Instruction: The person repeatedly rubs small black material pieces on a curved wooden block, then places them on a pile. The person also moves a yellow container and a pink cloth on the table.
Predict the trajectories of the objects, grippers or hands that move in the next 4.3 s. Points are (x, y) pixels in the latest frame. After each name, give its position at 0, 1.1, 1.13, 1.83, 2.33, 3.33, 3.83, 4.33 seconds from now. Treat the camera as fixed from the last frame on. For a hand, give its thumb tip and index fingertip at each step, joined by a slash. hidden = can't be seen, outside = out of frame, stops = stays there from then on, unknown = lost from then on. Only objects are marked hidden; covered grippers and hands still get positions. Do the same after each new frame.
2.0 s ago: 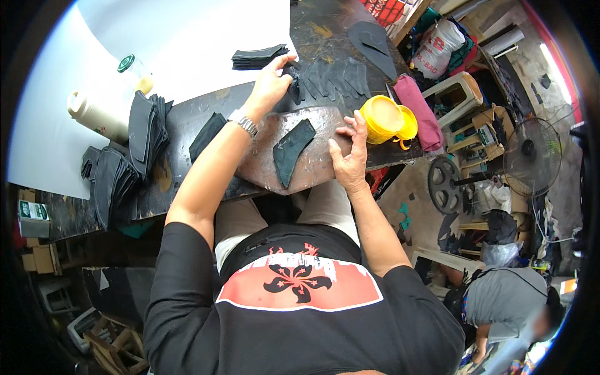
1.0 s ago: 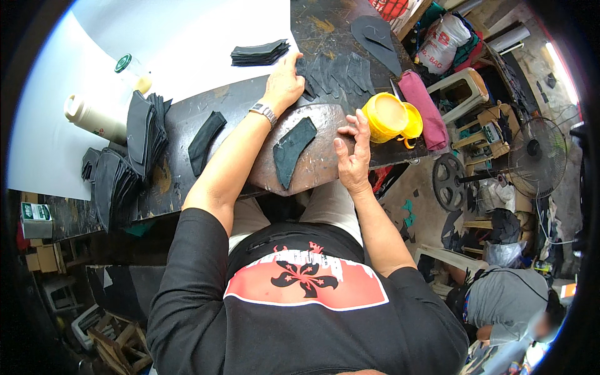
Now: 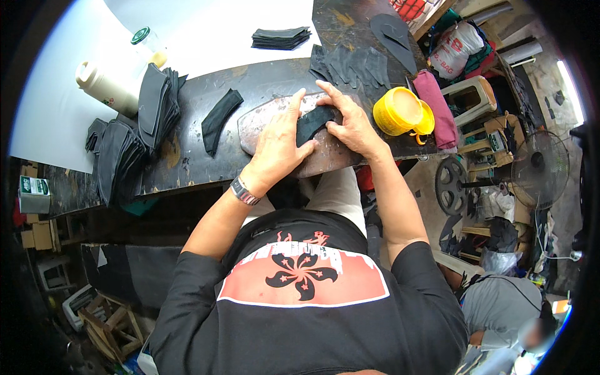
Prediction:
left hand: (312, 147)/(300, 92) (290, 156)/(291, 136) (292, 153)/(293, 134) (299, 144)/(297, 132) (299, 145)/(297, 133) (298, 147)/(296, 135) (297, 146)/(290, 122) (282, 119)/(297, 117)
right hand: (334, 127)/(320, 83) (410, 102)/(411, 98) (410, 103)/(414, 101) (379, 134)/(389, 133) (318, 129)/(328, 102) (314, 140)/(309, 113) (305, 153)/(299, 121) (302, 162)/(292, 133)

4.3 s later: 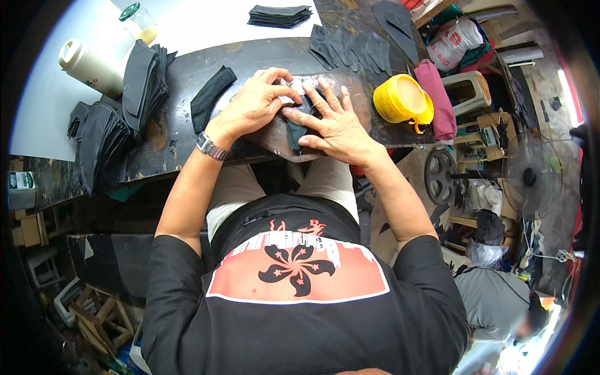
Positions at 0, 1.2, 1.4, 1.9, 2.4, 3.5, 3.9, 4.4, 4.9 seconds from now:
curved black leather piece: (300, 116) (300, 116) (300, 116) (309, 113) (312, 108) (282, 62) (298, 49) stops
left hand: (277, 99)/(294, 98) (288, 115)/(287, 104) (291, 110)/(288, 100) (304, 107)/(302, 95) (304, 103)/(305, 95) (276, 57)/(287, 39) (290, 42)/(291, 32) (288, 41)/(286, 30) (286, 42)/(283, 27)
right hand: (298, 145)/(287, 114) (298, 166)/(298, 136) (306, 182)/(296, 163) (334, 114)/(336, 97) (350, 123)/(347, 106) (331, 121)/(350, 79) (334, 121)/(355, 83) (334, 118)/(355, 83) (334, 115)/(355, 82)

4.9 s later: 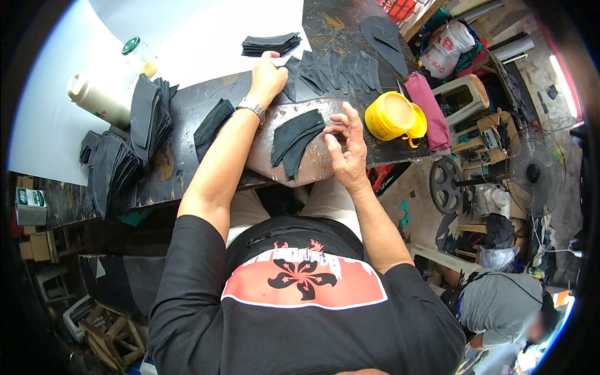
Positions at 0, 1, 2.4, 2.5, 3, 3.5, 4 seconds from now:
left hand: (280, 70)/(276, 55) (298, 162)/(286, 116) (293, 157)/(292, 144) (292, 156)/(292, 143) (288, 160)/(288, 149) (289, 160)/(288, 151) (274, 122)/(293, 119)
right hand: (327, 138)/(344, 105) (326, 131)/(303, 95) (305, 152)/(317, 120) (302, 157)/(311, 124) (299, 151)/(310, 115) (296, 158)/(299, 122) (291, 163)/(284, 132)

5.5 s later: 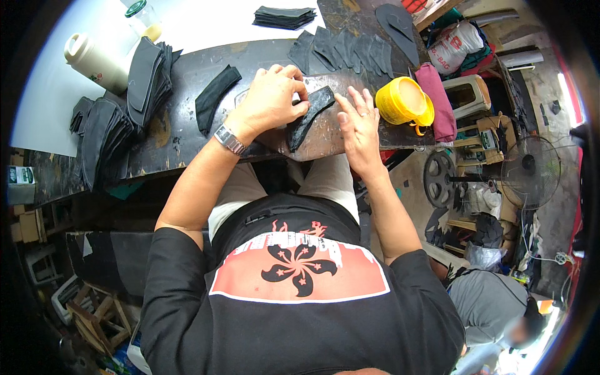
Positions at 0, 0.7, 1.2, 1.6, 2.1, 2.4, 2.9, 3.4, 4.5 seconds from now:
curved black leather piece: (307, 113) (312, 108) (312, 110) (312, 110) (311, 110) (311, 109) (273, 53) (280, 51) (281, 53)
left hand: (303, 105)/(300, 98) (311, 102)/(315, 87) (308, 101)/(317, 86) (307, 101)/(319, 82) (306, 102)/(310, 95) (302, 96)/(307, 88) (267, 45)/(267, 35) (274, 44)/(275, 30) (270, 27)/(268, 18)
right hand: (336, 117)/(333, 99) (324, 120)/(340, 80) (343, 114)/(369, 78) (341, 109)/(364, 81) (358, 108)/(363, 91) (336, 115)/(351, 76) (331, 116)/(348, 77) (326, 117)/(345, 79) (323, 118)/(343, 80)

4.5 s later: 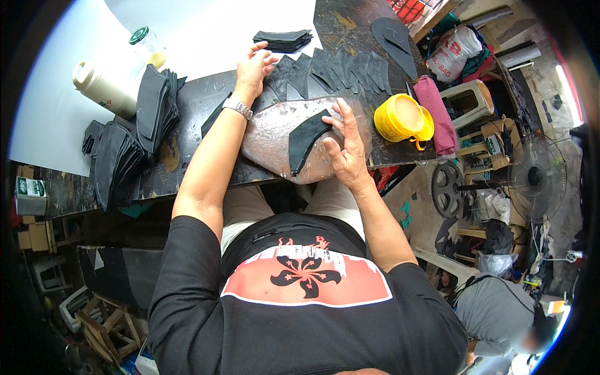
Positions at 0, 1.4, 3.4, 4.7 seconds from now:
left hand: (269, 51)/(267, 42) (304, 165)/(297, 145) (280, 137)/(294, 134) (296, 136)/(294, 127)
right hand: (322, 141)/(340, 102) (410, 118)/(420, 130) (301, 190)/(287, 160) (313, 158)/(314, 124)

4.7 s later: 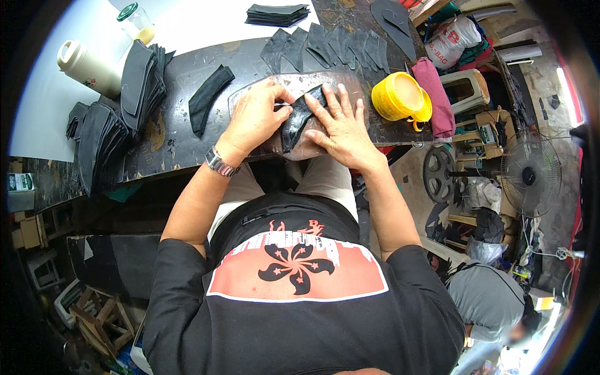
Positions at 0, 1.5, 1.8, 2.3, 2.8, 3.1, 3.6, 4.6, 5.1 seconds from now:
curved black leather piece: (300, 114) (250, 47) (253, 53) stops
left hand: (289, 110)/(288, 101) (241, 46)/(243, 38) (236, 52)/(239, 39) (240, 48)/(243, 33) (291, 150)/(292, 133) (280, 158)/(291, 134) (286, 154)/(293, 131) (288, 152)/(293, 132) (268, 112)/(283, 104)
right hand: (307, 134)/(308, 99) (337, 120)/(339, 80) (328, 123)/(338, 82) (315, 129)/(333, 85) (331, 117)/(345, 78) (418, 91)/(415, 85) (406, 102)/(413, 125) (303, 134)/(297, 104) (297, 157)/(283, 126)

